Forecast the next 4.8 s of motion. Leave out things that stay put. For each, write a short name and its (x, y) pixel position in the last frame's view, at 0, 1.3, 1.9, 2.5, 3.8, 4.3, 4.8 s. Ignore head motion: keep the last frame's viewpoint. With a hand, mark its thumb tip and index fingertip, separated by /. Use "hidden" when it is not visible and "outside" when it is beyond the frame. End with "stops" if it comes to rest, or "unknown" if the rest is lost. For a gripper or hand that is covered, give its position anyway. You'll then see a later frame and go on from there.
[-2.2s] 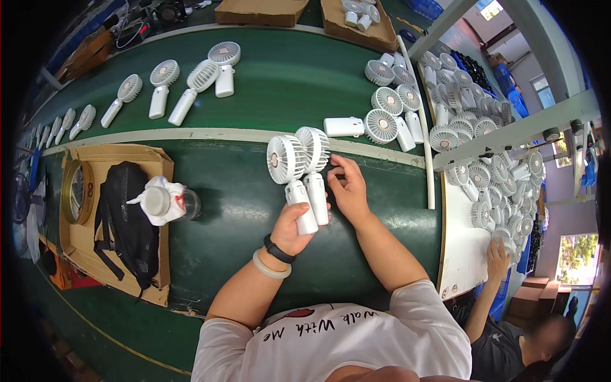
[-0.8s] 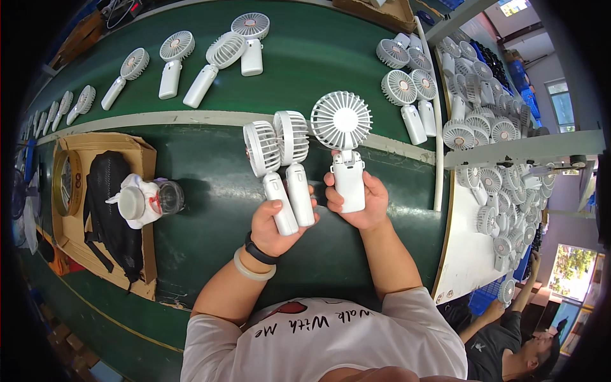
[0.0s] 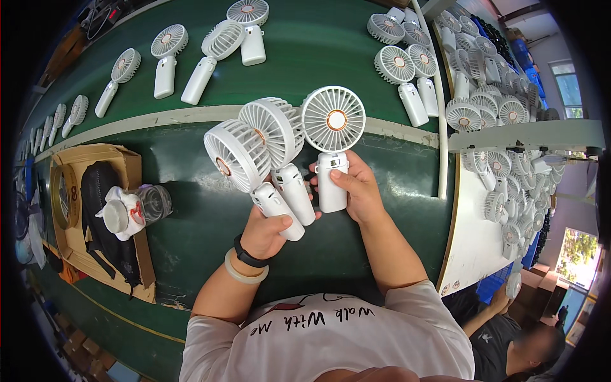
pair of white handheld fans: (264, 167) (363, 132) (384, 130) (468, 207) (487, 218) stops
white handheld fan: (333, 145) (398, 148) (412, 150) (476, 156) hidden hidden hidden
white handheld fan: (213, 57) (213, 57) (285, 86) (354, 187) (310, 158) (288, 145) outside
left hand: (293, 219)/(289, 172) (301, 154)/(290, 118) (273, 124)/(269, 107) (304, 194)/(337, 174) (316, 180)/(314, 159) (299, 176)/(301, 152) (316, 185)/(312, 160)
right hand: (331, 171)/(324, 152) (412, 165)/(354, 135) (421, 167)/(371, 134) (436, 240)/(450, 200) (389, 158)/(392, 148) (303, 192)/(301, 184) outside

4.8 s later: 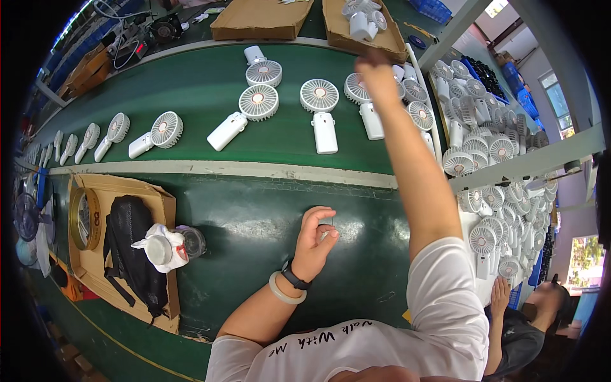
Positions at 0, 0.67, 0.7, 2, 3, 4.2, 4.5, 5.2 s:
white handheld fan: (321, 113) (341, 153) (344, 153) (315, 193) (309, 201) (321, 204) (315, 205) (314, 207)
white handheld fan: (365, 103) (365, 103) (365, 103) (370, 108) (381, 170) (366, 179) (366, 178) (331, 202)
white handheld fan: (422, 124) (422, 124) (422, 124) (422, 124) (422, 124) (422, 124) (422, 124) (412, 146)
left hand: (337, 233)/(333, 212) (336, 236)/(331, 212) (336, 235)/(330, 210) (334, 228)/(320, 206) (330, 235)/(324, 221) (309, 224)/(321, 213) (302, 218)/(317, 212) (295, 219)/(322, 201)
right hand: (357, 58)/(361, 56) (370, 167)/(332, 166) (372, 168)/(335, 167) (364, 123)/(377, 119) (402, 188)/(369, 180) (359, 201)/(354, 183) (358, 200)/(354, 184) (411, 167)/(426, 155)

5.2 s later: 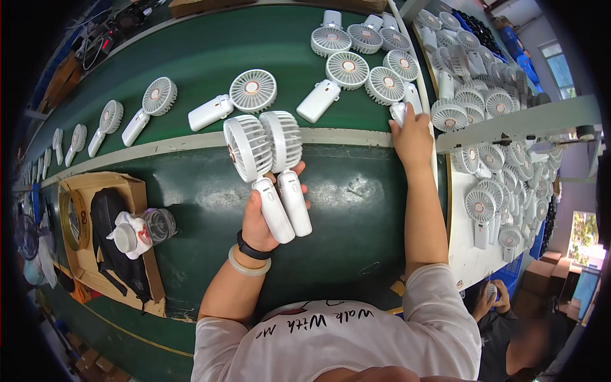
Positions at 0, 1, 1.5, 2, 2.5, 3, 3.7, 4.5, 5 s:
white handheld fan: (260, 177) (252, 185) (261, 198) (331, 168) (455, 209) (532, 126) hidden hidden hidden
white handheld fan: (286, 168) (280, 171) (282, 175) (364, 170) (478, 222) (541, 124) hidden hidden hidden
white handheld fan: (392, 98) (335, 140) (332, 142) (402, 191) (506, 247) hidden hidden hidden hidden
white handheld fan: (238, 97) (238, 97) (238, 97) (238, 97) (296, 71) (325, 149) (295, 149) (287, 145) (268, 140)
white handheld fan: (336, 83) (336, 83) (336, 83) (336, 83) (336, 83) (336, 83) (336, 83) (369, 84) (349, 104)
left hand: (249, 190)/(283, 167) (249, 201)/(291, 173) (276, 219)/(288, 166) (324, 214)/(301, 157) (287, 107)/(282, 96) (308, 188)/(335, 169) (315, 183)/(301, 152) (302, 167)/(292, 141) (284, 161)/(275, 140)
right hand: (394, 122)/(410, 108) (333, 166)/(328, 147) (330, 168)/(325, 150) (410, 219)/(346, 181) (501, 267)/(466, 223) (518, 137)/(537, 134) (512, 172)/(525, 165) (345, 116)/(355, 102) (383, 136)/(335, 111)

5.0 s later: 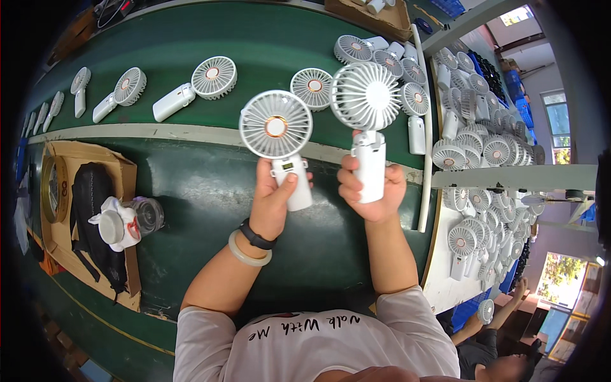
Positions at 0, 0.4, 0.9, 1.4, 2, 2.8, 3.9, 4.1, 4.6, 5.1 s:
white handheld fan: (283, 149) (268, 145) (276, 158) (291, 158) (275, 162) (264, 161) (261, 164) (274, 158) (363, 176) (428, 289)
white handheld fan: (368, 129) (345, 147) (345, 144) (341, 143) (296, 127) (293, 142) (298, 152) (307, 138) (389, 182) (438, 270)
white handheld fan: (307, 91) (307, 91) (307, 91) (307, 91) (373, 97) (367, 138) (333, 149) (333, 127) (411, 201) (445, 256)
white handheld fan: (200, 86) (200, 86) (200, 86) (200, 86) (200, 86) (200, 86) (200, 86) (200, 86) (200, 86) (380, 134)
left hand: (294, 172)/(287, 149) (303, 185)/(284, 156) (312, 202)/(305, 158) (310, 207)/(310, 159) (312, 205)/(300, 155) (298, 207)/(292, 150) (283, 218)/(313, 160) (318, 226)/(315, 169) (316, 194)/(305, 163) (335, 143)/(347, 135)
right hand: (395, 168)/(355, 135) (353, 176)/(337, 153) (337, 168)/(338, 144) (331, 166)/(331, 145) (357, 117)/(377, 109) (353, 165)/(351, 145) (332, 188)/(340, 152) (313, 216)/(336, 153) (437, 209)/(394, 182) (424, 309)/(444, 277)

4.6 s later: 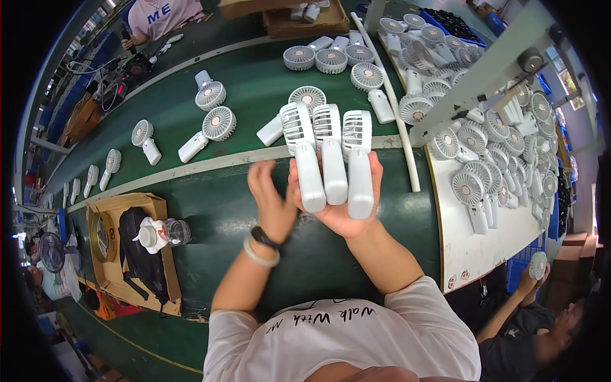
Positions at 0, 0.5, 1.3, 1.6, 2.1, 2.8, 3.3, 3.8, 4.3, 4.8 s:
white handheld fan: (304, 151) (450, 250) (462, 224) stops
white handheld fan: (330, 148) (450, 226) (471, 208) (471, 208) (471, 208) (471, 208) (471, 208) (471, 208) (471, 208) hidden
white handheld fan: (358, 157) (452, 209) (468, 185) (468, 185) (468, 185) (468, 185) (468, 185) (468, 185) (468, 185) hidden
white handheld fan: (294, 109) (318, 116) (294, 168) (278, 172) (257, 167) (267, 164) (260, 169) (259, 172) (264, 171) (276, 165)
white handheld fan: (210, 132) (210, 132) (210, 132) (210, 132) (255, 122) (313, 132) (306, 148) (311, 146) (312, 146) (277, 130)
white handheld fan: (208, 91) (208, 91) (208, 91) (208, 91) (208, 91) (208, 91) (208, 91) (208, 91) (208, 91) (276, 76)
left hand: (294, 183)/(272, 160) (296, 139)/(307, 130) (314, 193)/(304, 170) (290, 189)/(285, 170) (273, 181)/(271, 166) (292, 192)/(276, 168) (296, 194)/(290, 183) (294, 203)/(287, 184) (297, 204)/(291, 167) (303, 202)/(293, 163)
right hand: (381, 153)/(321, 144) (451, 275)/(464, 234) (485, 256)/(495, 224) (429, 214)/(429, 194) (252, 144)/(249, 126) (342, 136)/(308, 139) (319, 159)/(307, 155) (313, 165)/(309, 152) (310, 171)/(307, 155) (299, 90)/(297, 69)

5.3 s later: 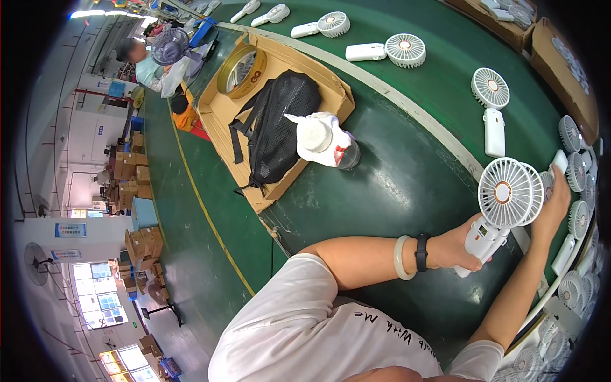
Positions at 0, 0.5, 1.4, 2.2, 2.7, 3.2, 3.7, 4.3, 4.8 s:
white handheld fan: (495, 214) (496, 215) (489, 213) (471, 205) (471, 208) (472, 210) (477, 223) (527, 233) (530, 233)
white handheld fan: (530, 198) (532, 202) (525, 208) (512, 222) (513, 226) (512, 230) (516, 237) (541, 265) (547, 265)
white handheld fan: (552, 175) (550, 195) (540, 244) (539, 251) (531, 249) (530, 250) (537, 236) (544, 293) (546, 289)
white handheld fan: (390, 51) (390, 51) (390, 51) (390, 51) (390, 51) (390, 51) (390, 51) (390, 51) (504, 130)
left hand: (477, 268)/(499, 222) (478, 270)/(499, 222) (479, 265)/(500, 225) (465, 260)/(491, 214) (467, 265)/(490, 219) (466, 271)/(490, 224) (467, 280)/(493, 235) (462, 278)/(501, 261) (477, 130)/(484, 108)
right hand: (541, 183)/(555, 163) (526, 197)/(535, 175) (534, 271)/(529, 236) (531, 264)/(523, 235) (506, 254)/(511, 238) (506, 253)/(512, 236) (500, 258)/(511, 229) (531, 303)/(523, 245) (539, 295)/(529, 239)

